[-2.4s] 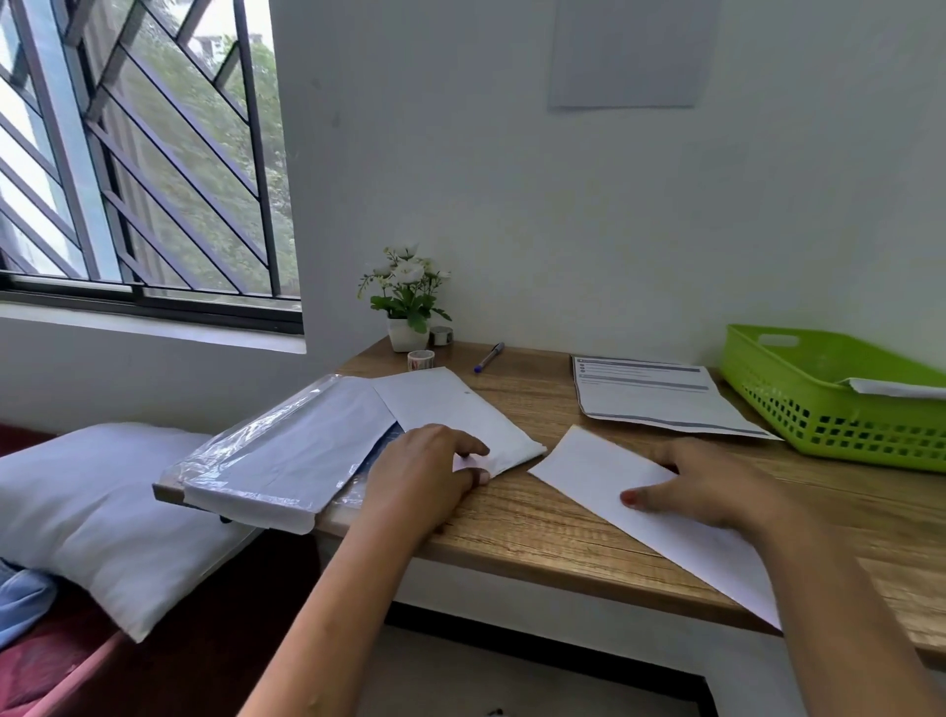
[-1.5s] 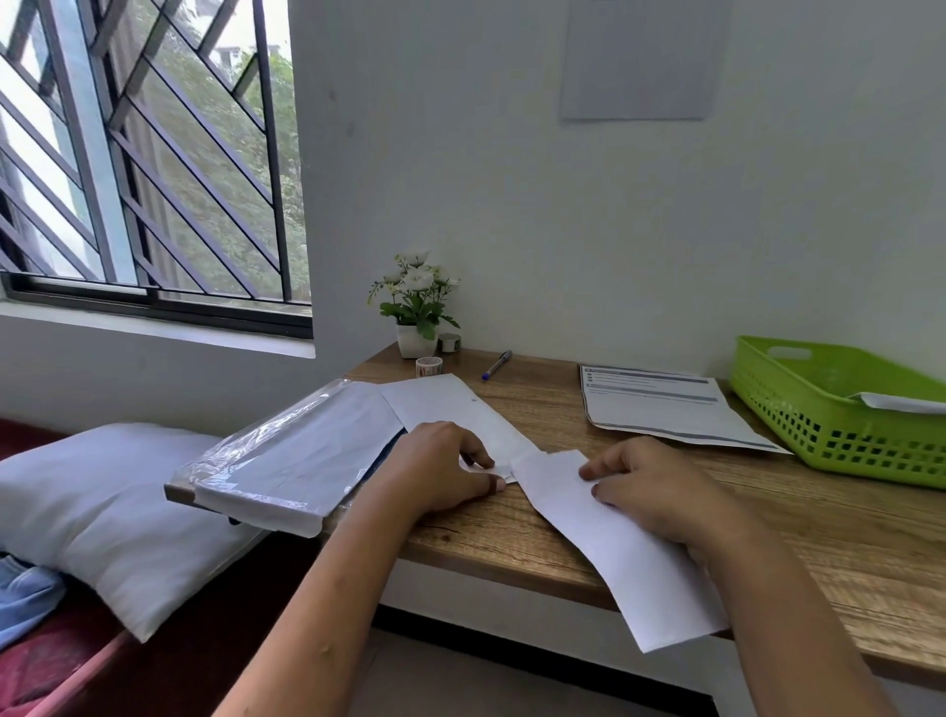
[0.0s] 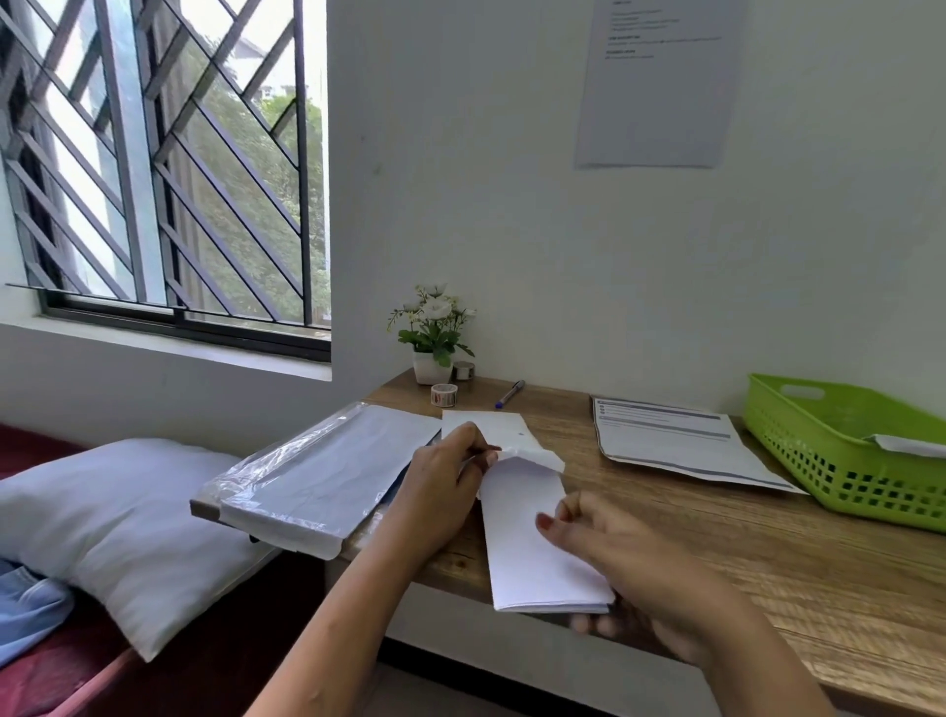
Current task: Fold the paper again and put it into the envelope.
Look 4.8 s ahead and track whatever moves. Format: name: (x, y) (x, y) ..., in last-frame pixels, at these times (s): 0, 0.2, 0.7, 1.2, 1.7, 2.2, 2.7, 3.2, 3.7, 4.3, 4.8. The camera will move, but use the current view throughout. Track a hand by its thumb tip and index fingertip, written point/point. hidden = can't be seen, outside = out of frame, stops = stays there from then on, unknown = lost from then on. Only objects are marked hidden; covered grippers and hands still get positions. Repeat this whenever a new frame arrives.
folded white paper: (532, 535) (531, 540) (506, 484) hidden hidden hidden hidden hidden hidden hidden hidden
white envelope: (495, 435) (504, 435) (520, 439) (492, 434) (501, 436) (509, 453) (510, 453) (515, 463) (516, 470) (508, 490) (519, 477)
left hand: (490, 447)/(490, 456) (494, 448)/(493, 453) (497, 451)/(498, 463) (503, 460)/(502, 471) (522, 478)/(509, 468) (512, 495)/(513, 488) (506, 501)/(521, 498) (485, 505)/(518, 503) (606, 640)/(537, 551) (535, 599)/(561, 553) (495, 510)/(528, 507)
right hand: (537, 524)/(548, 535) (547, 600)/(548, 558) (519, 499)/(515, 476) (527, 455)/(527, 432) (500, 513)/(504, 466) (541, 501)/(535, 498) (505, 510)/(521, 505) (568, 516)/(571, 509) (565, 519)/(592, 501) (584, 537)/(596, 513) (619, 526)/(595, 506)

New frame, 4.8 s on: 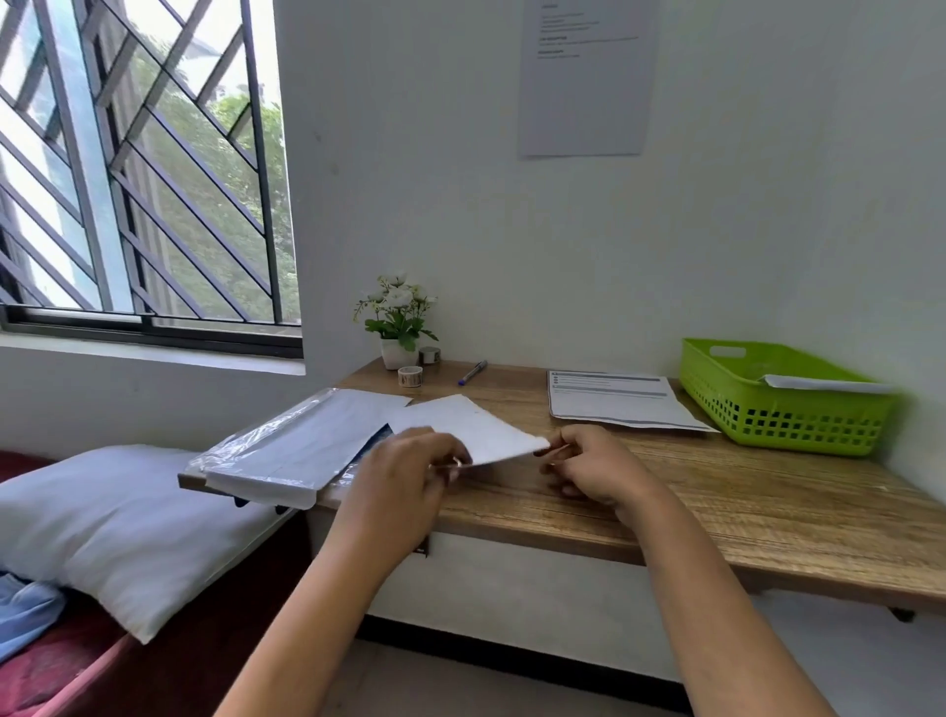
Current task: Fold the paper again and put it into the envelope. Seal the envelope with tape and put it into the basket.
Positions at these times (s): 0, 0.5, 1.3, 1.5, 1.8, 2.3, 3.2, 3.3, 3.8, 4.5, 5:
white envelope: (466, 429) (538, 384) (563, 418) (576, 387) (587, 328) (582, 341) (601, 455) (604, 456) (605, 467) (591, 459) (591, 459)
left hand: (443, 452)/(470, 447) (439, 389)/(443, 379) (453, 429)/(457, 399) (461, 379)/(485, 362) (517, 258)/(544, 243) (553, 360)/(547, 331) (511, 427)/(510, 395) (510, 447)/(511, 425) (522, 458)/(526, 427) (562, 466)/(544, 434) (418, 391)/(419, 380)
right hand: (555, 465)/(535, 451) (623, 389)/(622, 387) (654, 419)/(666, 386) (612, 374)/(620, 321) (577, 284)/(571, 237) (639, 235)/(631, 229) (506, 387)/(504, 387) (505, 397)/(499, 395) (532, 414)/(508, 397) (669, 459)/(701, 445) (461, 394)/(455, 374)

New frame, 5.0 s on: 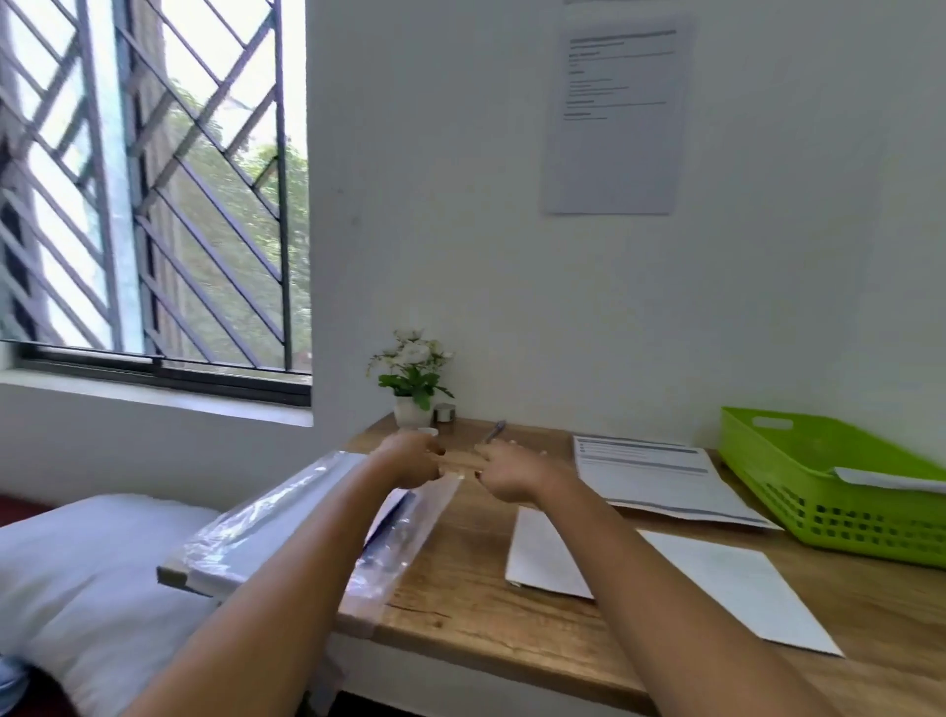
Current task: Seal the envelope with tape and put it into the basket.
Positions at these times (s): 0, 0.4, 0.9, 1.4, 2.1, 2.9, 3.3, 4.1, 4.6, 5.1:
roll of patterned tape: (427, 433) (427, 433) (443, 420) (556, 415) (565, 450) (574, 457) (536, 445) hidden hidden (491, 460)
teal piece of tape: hidden hidden hidden hidden hidden (586, 440) (580, 433) (562, 449) stops
left hand: (435, 463)/(436, 449) (385, 463)/(402, 442) (432, 419)/(440, 424) (563, 439)/(565, 420) (571, 453)/(577, 456) (582, 456)/(574, 468) (545, 447)/(539, 450) (522, 442)/(521, 431) (558, 455)/(560, 439) (559, 443)/(562, 435)
right hand: (484, 471)/(476, 445) (438, 463)/(426, 431) (443, 433)/(440, 422) (566, 414)/(564, 399) (574, 439)/(576, 445) (604, 435)/(595, 434) (592, 433)/(587, 422) (566, 477)/(564, 433) (580, 469)/(562, 432) (577, 451)/(581, 419)

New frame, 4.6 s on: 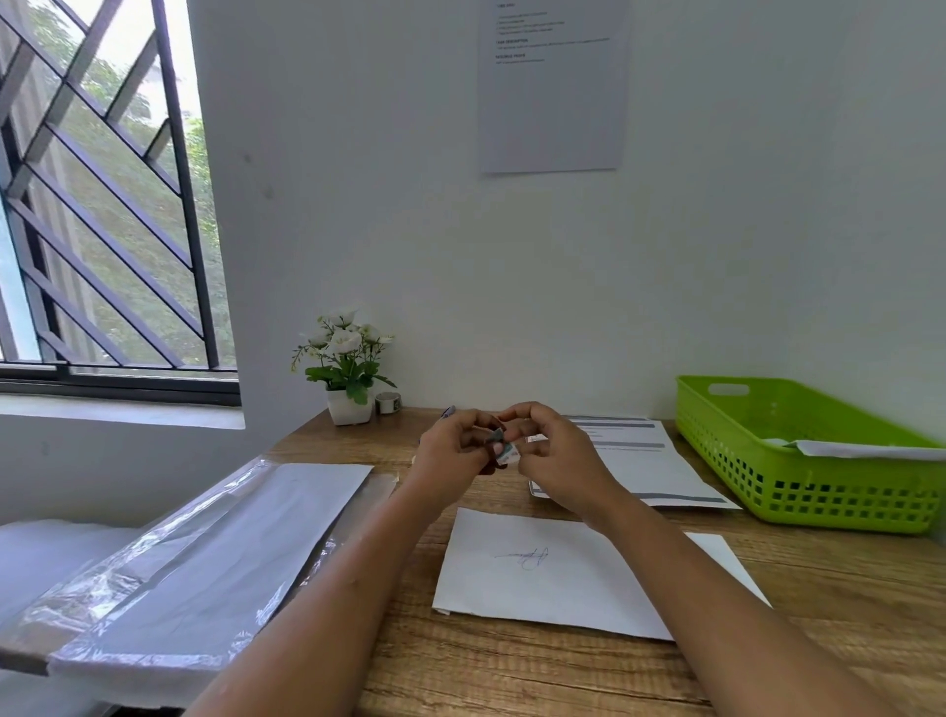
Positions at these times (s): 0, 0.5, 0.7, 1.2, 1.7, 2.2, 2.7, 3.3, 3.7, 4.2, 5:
roll of patterned tape: hidden (419, 462) (419, 462) (419, 462) (419, 462) (419, 462) (419, 462) (439, 465) (451, 462) (504, 451) (506, 459)
teal piece of tape: (503, 444) (507, 442) (516, 440) (513, 442) (497, 442) (507, 448) (510, 448) (428, 436) (444, 436) (489, 425) hidden
pink piece of tape: hidden hidden hidden hidden hidden (527, 458) (545, 437) (533, 436) (528, 450) (520, 446) (534, 429)
left hand: (498, 447)/(501, 428) (499, 434)/(501, 425) (506, 433)/(504, 429) (506, 439)/(503, 435) (506, 443)/(505, 440) (508, 454)/(509, 450) (519, 450)/(512, 447) (436, 450)/(434, 443) (459, 458)/(453, 454) (503, 442)/(506, 447) (500, 444)/(511, 447)
right hand: (522, 462)/(499, 422) (518, 441)/(520, 406) (530, 431)/(530, 400) (521, 429)/(511, 417) (503, 439)/(505, 431) (527, 429)/(523, 437) (559, 428)/(554, 427) (532, 440)/(543, 419) (528, 439)/(514, 435) (518, 439)/(508, 437) (515, 448)/(517, 424)

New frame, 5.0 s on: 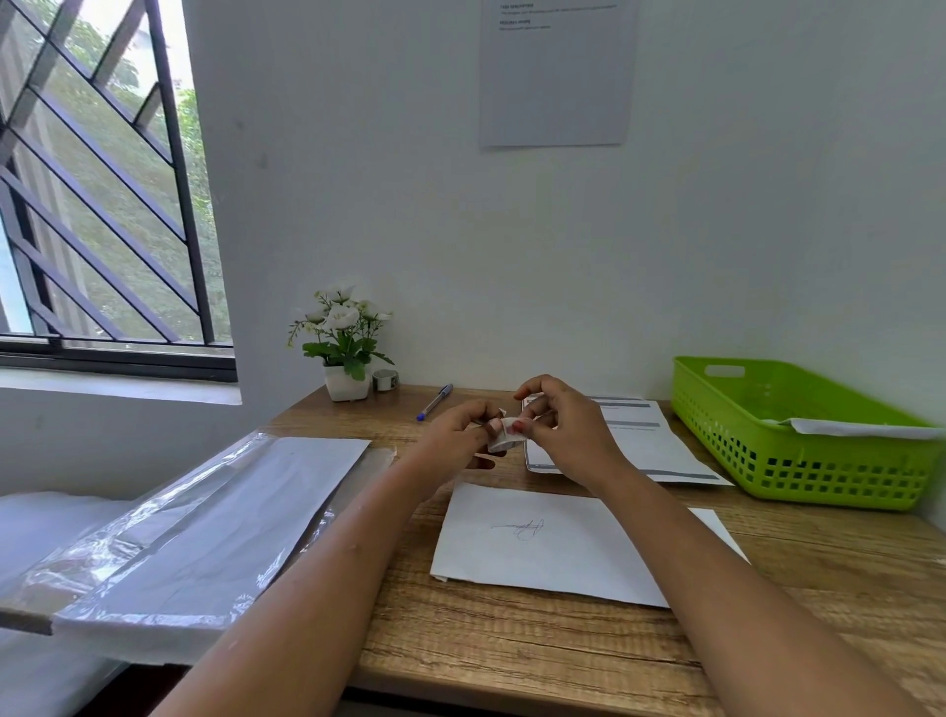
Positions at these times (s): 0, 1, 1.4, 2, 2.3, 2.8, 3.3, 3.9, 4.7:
roll of patterned tape: (504, 433) (511, 422) (494, 426) (453, 434) (434, 438) stops
teal piece of tape: hidden (487, 394) (459, 392) (466, 395) (507, 403) (533, 397) (693, 483) (686, 509) (690, 518)
left hand: (498, 420)/(509, 422) (505, 414)/(514, 420) (488, 428)/(487, 426) (482, 420)/(476, 379) (504, 421)/(482, 367) (525, 425)/(518, 372) (673, 503)/(670, 444) (677, 529)/(666, 481) (672, 526)/(675, 502)
right hand: (513, 423)/(515, 400) (518, 402)/(505, 407) (534, 402)/(514, 397) (519, 410)/(512, 401) (508, 406)/(510, 399) (538, 388)/(532, 385) (699, 470)/(685, 475) (698, 487)/(678, 496) (691, 498)/(676, 489)

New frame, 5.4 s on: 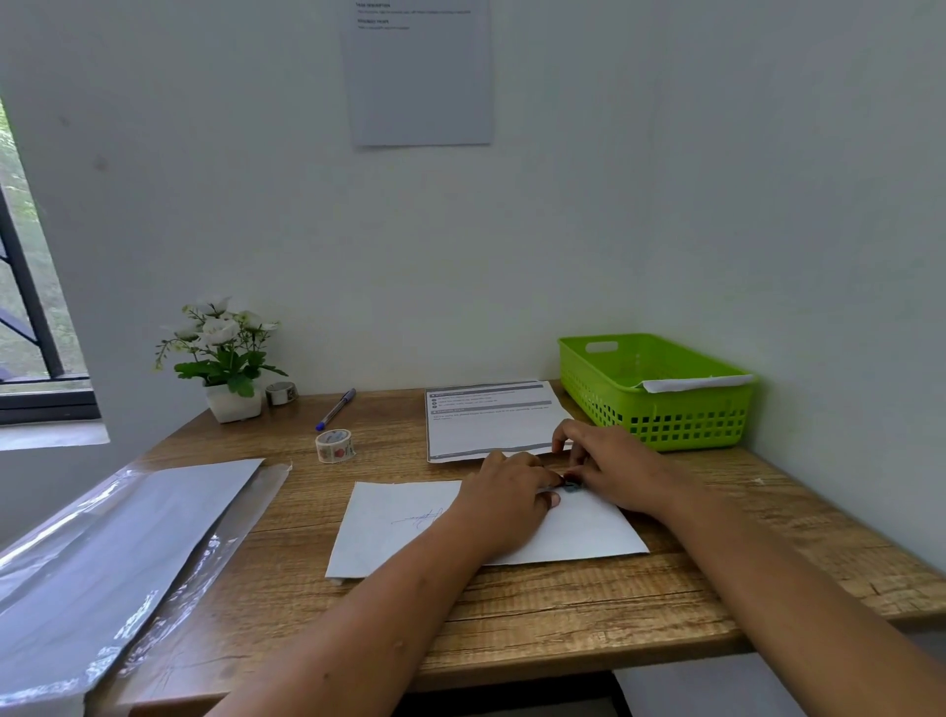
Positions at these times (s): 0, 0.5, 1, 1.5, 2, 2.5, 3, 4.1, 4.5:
left hand: (554, 489)/(559, 475) (552, 488)/(557, 475) (550, 487)/(557, 468) (549, 488)/(567, 480) (531, 487)/(572, 489) (534, 489)/(572, 493) (538, 492)/(559, 483) (524, 483)/(542, 461) (518, 481)/(554, 469)
right hand: (573, 471)/(555, 457) (581, 467)/(561, 460) (575, 469)/(562, 463) (574, 472)/(564, 471) (571, 483)/(561, 475) (571, 474)/(566, 469) (564, 468)/(573, 468) (562, 483)/(568, 470) (553, 492)/(566, 472)

